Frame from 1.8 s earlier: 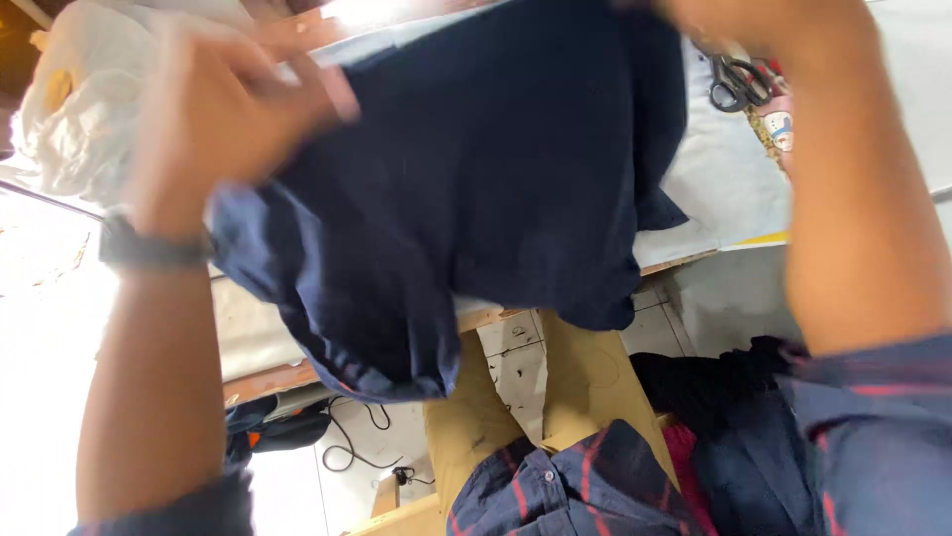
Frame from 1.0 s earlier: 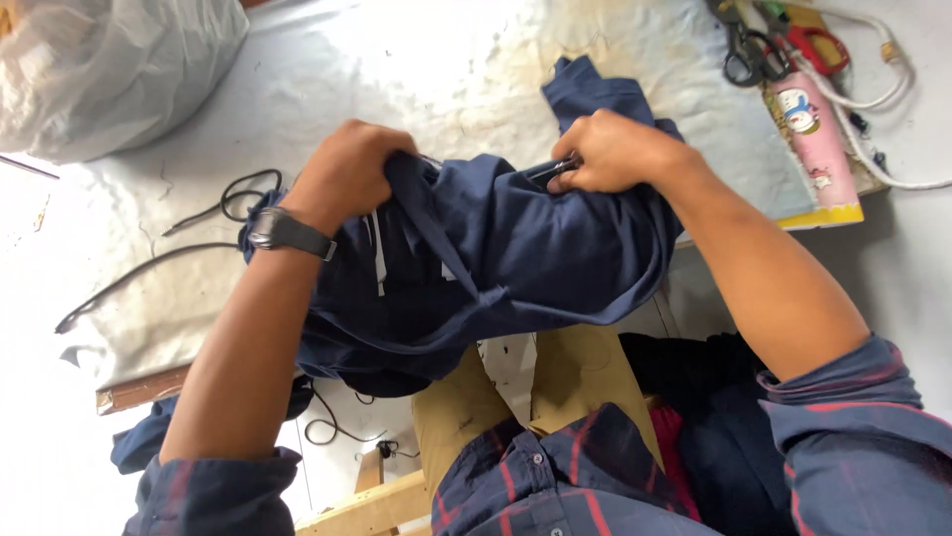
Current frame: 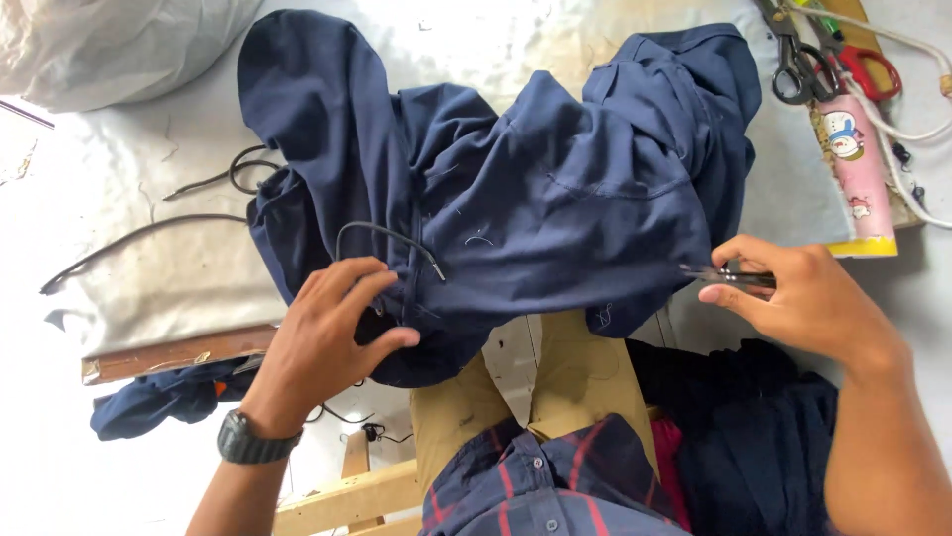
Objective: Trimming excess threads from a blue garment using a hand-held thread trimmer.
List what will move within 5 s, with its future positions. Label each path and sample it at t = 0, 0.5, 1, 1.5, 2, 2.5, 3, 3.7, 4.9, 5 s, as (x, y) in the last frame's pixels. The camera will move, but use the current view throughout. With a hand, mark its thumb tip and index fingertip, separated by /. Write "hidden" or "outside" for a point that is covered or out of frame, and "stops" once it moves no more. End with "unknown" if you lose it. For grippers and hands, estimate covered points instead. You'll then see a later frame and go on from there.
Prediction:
navy blue hoodie: (498, 208) (496, 196) (495, 201) (498, 199) (490, 183) (487, 199) (493, 208) (496, 204) (490, 199) (489, 198)
small black thread trimmer: (732, 277) (614, 276) (470, 297) (427, 280) (481, 221) (540, 241) (518, 270) (516, 287) (493, 256) (486, 264)
left hand: (414, 333)/(395, 277) (423, 221)/(417, 232) (407, 265)/(404, 282) (377, 275)/(373, 300) (298, 368)/(335, 388) (434, 314)/(408, 292) (411, 287)/(416, 289) (419, 291)/(424, 296) (413, 332)/(389, 334) (419, 329)/(395, 326)
right hand: (703, 297)/(715, 271) (589, 283)/(594, 265) (460, 309)/(459, 285) (417, 290)/(421, 275) (469, 232)/(473, 220) (524, 249)/(528, 235) (509, 278)/(508, 265) (507, 297)/(504, 280) (478, 267)/(484, 258) (478, 275)/(481, 263)

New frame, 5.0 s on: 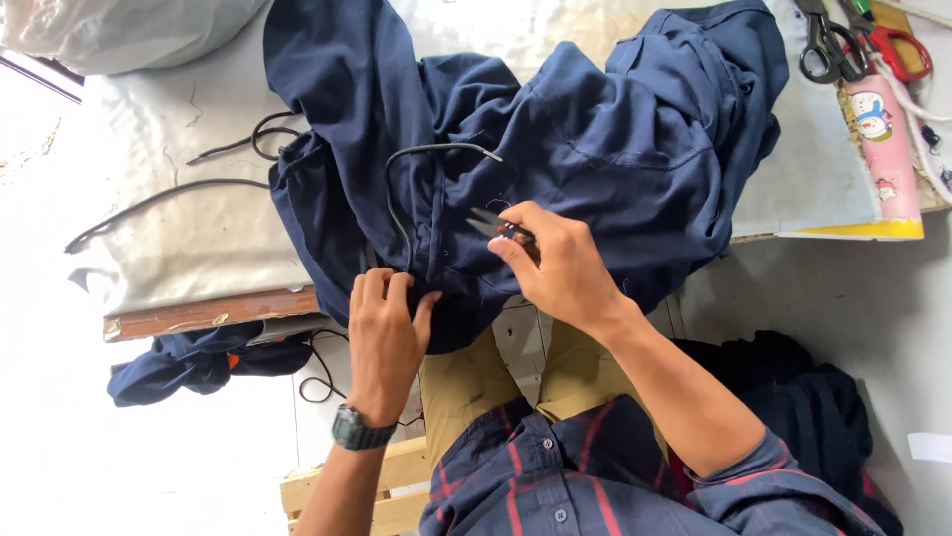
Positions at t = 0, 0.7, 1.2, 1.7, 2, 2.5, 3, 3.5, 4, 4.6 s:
small black thread trimmer: (504, 229) (473, 292) (447, 298) (427, 303) (582, 256) (546, 294) (495, 299) (555, 263) (533, 272) (534, 274)
left hand: (435, 297)/(411, 292) (411, 291)/(406, 289) (397, 294)/(403, 301) (401, 307)/(412, 314) (488, 436)/(516, 404) (471, 286)/(471, 282) (465, 307)/(473, 316) (484, 298)/(475, 287) (420, 257)/(422, 265) (434, 244)/(433, 258)
right hand: (497, 240)/(500, 229) (469, 302)/(467, 287) (447, 309)/(447, 286) (439, 308)/(436, 298) (561, 267)/(569, 251) (533, 299)/(531, 280) (496, 309)/(494, 297) (544, 275)/(550, 258) (527, 283)/(527, 268) (527, 280)/(525, 268)

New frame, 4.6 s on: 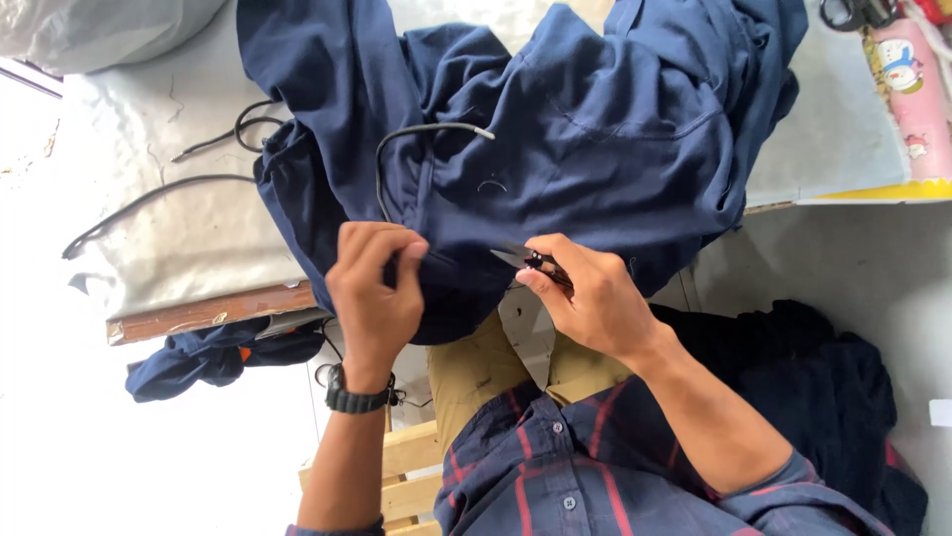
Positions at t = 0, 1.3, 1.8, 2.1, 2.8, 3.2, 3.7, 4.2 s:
navy blue hoodie: (509, 155) (509, 151) (508, 151) (526, 140) (520, 155) (520, 155) (517, 160) (521, 181)
small black thread trimmer: (531, 261) (411, 251) (620, 132) (728, 103) (786, 131) (718, 153) (772, 250) (819, 246)
left hand: (423, 236)/(423, 250) (396, 246)/(398, 267) (521, 289)/(528, 251) (547, 168)/(541, 130) (621, 244)/(610, 259) (619, 305)/(626, 312) (402, 147)/(404, 145) (399, 263)/(391, 270)
right hand: (524, 268)/(521, 255) (417, 258)/(418, 246) (609, 130)/(618, 129) (719, 96)/(718, 101) (775, 125)/(762, 132) (664, 165)/(718, 133) (735, 226)/(757, 254) (797, 205)/(774, 219)

